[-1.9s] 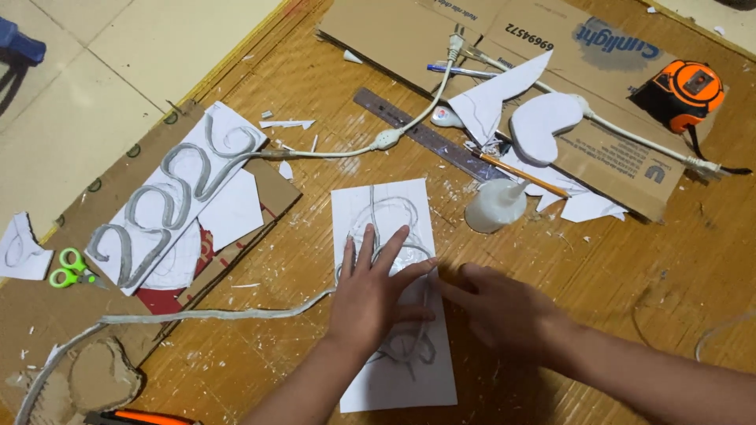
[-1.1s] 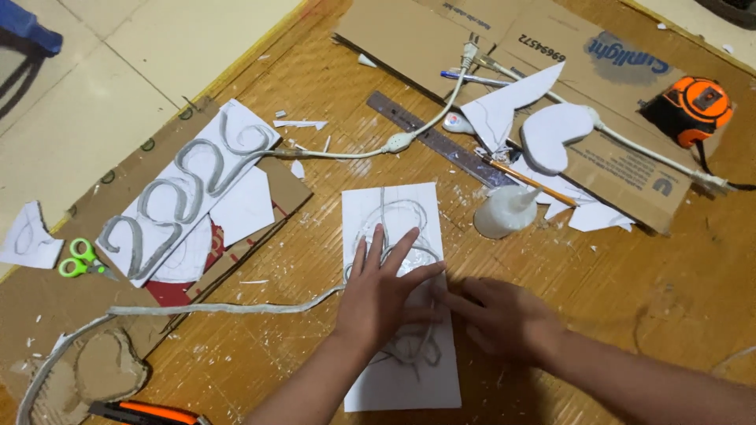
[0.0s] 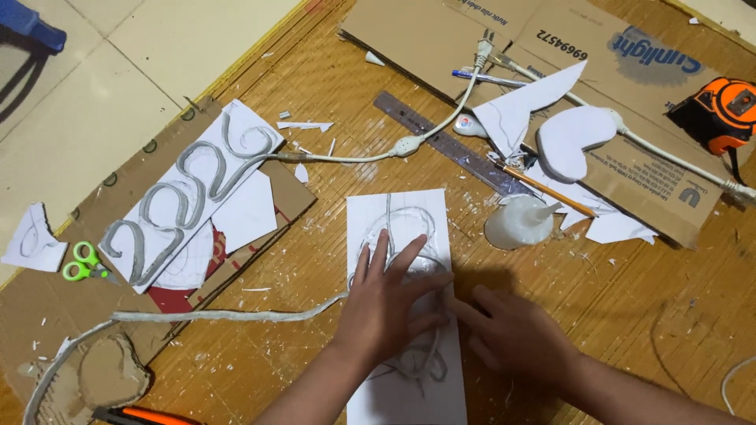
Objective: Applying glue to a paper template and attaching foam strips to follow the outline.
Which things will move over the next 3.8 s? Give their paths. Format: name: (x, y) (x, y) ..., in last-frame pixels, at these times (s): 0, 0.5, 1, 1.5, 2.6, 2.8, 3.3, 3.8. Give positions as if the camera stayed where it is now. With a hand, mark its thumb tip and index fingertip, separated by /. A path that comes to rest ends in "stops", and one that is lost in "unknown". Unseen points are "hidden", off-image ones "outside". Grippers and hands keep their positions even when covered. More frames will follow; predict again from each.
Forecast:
white rectangular template with drawn outline: (405, 308) (404, 307) (404, 306) (402, 306) (403, 306) (401, 305) (404, 304) (417, 288)
left hand: (441, 322)/(442, 281) (439, 327)/(445, 278) (442, 325)/(444, 278) (441, 328)/(447, 280) (440, 325)/(448, 278) (441, 327)/(445, 278) (440, 320)/(448, 273) (454, 292)/(453, 252)
right hand: (474, 335)/(452, 297) (474, 342)/(453, 315) (483, 324)/(448, 293) (479, 319)/(449, 289) (470, 315)/(447, 291) (474, 312)/(445, 288) (472, 306)/(447, 285) (468, 294)/(456, 266)

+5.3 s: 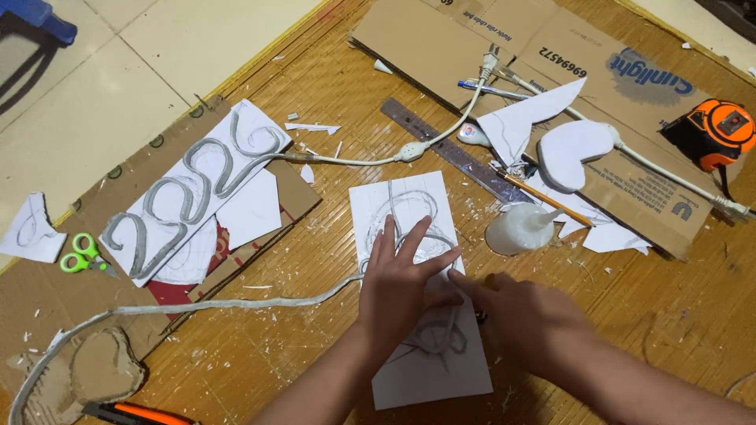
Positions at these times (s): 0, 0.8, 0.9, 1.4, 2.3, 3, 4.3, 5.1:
left hand: (459, 300)/(458, 257) (452, 293)/(458, 256) (456, 297)/(459, 255) (454, 300)/(459, 255) (459, 299)/(460, 257) (457, 300)/(458, 257) (441, 300)/(458, 256) (452, 317)/(461, 258)
right hand: (490, 326)/(455, 279) (497, 322)/(455, 276) (492, 325)/(456, 275) (476, 333)/(455, 275) (491, 343)/(461, 270) (488, 321)/(453, 268) (495, 365)/(459, 296) (483, 345)/(452, 273)

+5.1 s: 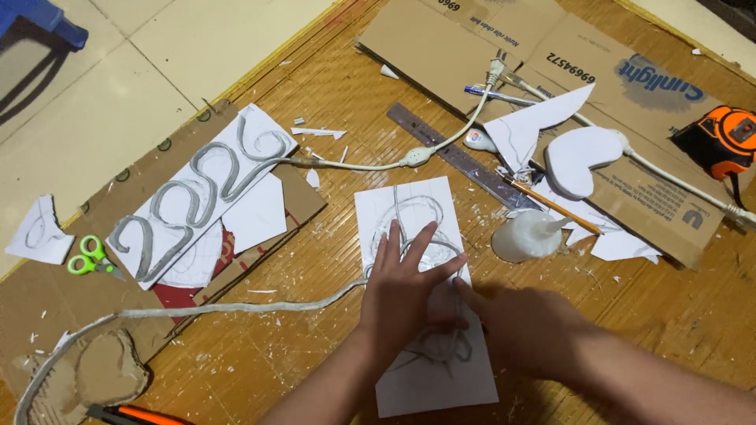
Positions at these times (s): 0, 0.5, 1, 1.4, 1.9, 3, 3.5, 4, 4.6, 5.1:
left hand: (455, 323)/(465, 264) (455, 326)/(462, 262) (456, 311)/(461, 262) (459, 314)/(461, 263) (459, 314)/(461, 263) (459, 312)/(460, 261) (459, 314)/(461, 261) (456, 309)/(459, 252) (460, 314)/(453, 241) (460, 316)/(443, 235)
right hand: (486, 352)/(455, 279) (492, 338)/(462, 270) (490, 342)/(476, 295) (486, 336)/(463, 277) (488, 338)/(462, 280) (490, 331)/(467, 283) (476, 336)/(463, 285) (477, 339)/(461, 278) (491, 335)/(455, 272) (481, 309)/(462, 262)

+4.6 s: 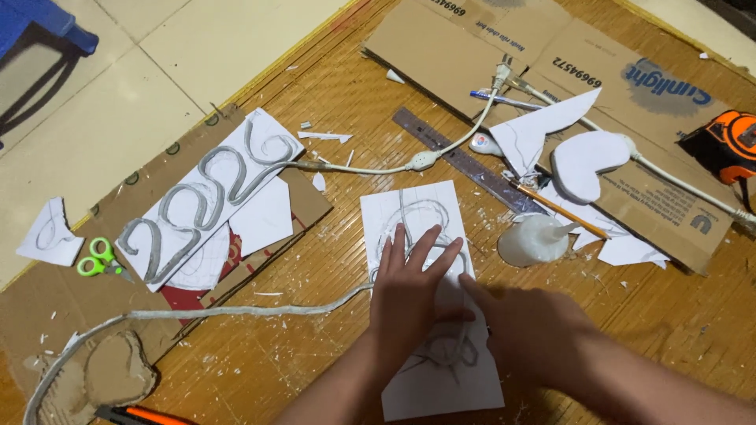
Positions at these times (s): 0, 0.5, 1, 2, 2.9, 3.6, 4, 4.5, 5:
left hand: (467, 318)/(460, 244) (468, 321)/(451, 238) (463, 313)/(452, 235) (469, 317)/(469, 251) stops
right hand: (499, 340)/(462, 276) (489, 313)/(469, 266) (490, 358)/(464, 307) (488, 351)/(469, 287) (500, 345)/(470, 285) (510, 352)/(470, 286) (487, 354)/(464, 291) (504, 357)/(466, 295) (524, 410)/(469, 297)

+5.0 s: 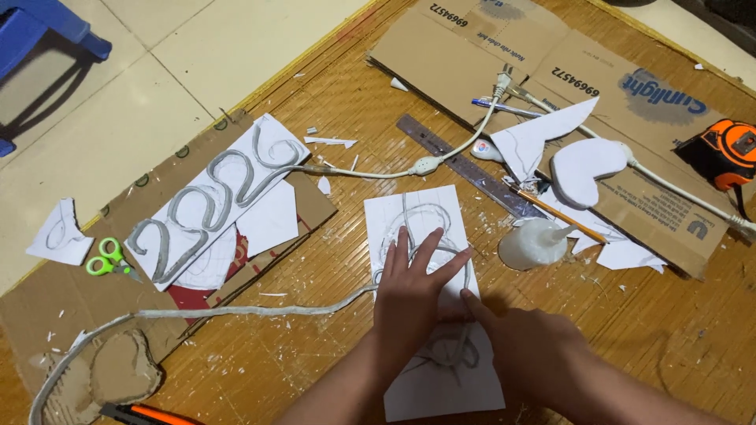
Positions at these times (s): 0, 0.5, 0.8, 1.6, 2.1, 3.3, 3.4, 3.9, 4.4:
left hand: (466, 309)/(467, 254) (463, 318)/(468, 258) (465, 317)/(468, 258) (466, 317)/(468, 258) (463, 318)/(467, 257) (467, 330)/(472, 257) stops
right hand: (519, 409)/(466, 298) (516, 404)/(470, 283) (500, 357)/(465, 292) (486, 326)/(468, 278) (495, 356)/(467, 309) (505, 349)/(464, 310) (503, 355)/(457, 311) (504, 345)/(462, 302) (517, 380)/(468, 287)

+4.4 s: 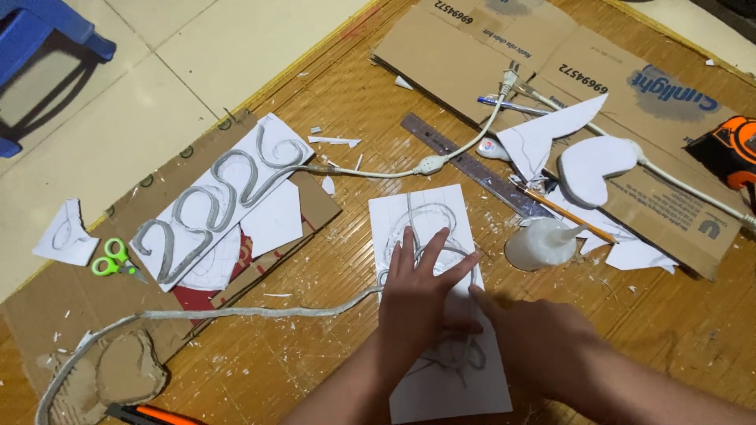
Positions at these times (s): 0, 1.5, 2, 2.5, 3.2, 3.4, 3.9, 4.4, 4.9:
left hand: (476, 333)/(477, 259) (475, 332)/(477, 258) (478, 334)/(479, 257) (473, 333)/(479, 257) (475, 334)/(467, 244) (474, 334)/(466, 244) (476, 336)/(465, 244) (479, 334)/(454, 238) (479, 331)/(453, 237)
right hand: (524, 383)/(474, 287) (513, 347)/(478, 333) (529, 416)/(483, 330) (515, 362)/(469, 297) (504, 304)/(489, 274) (492, 312)/(480, 267) (509, 316)/(479, 264) (497, 325)/(476, 261) (523, 358)/(467, 303)

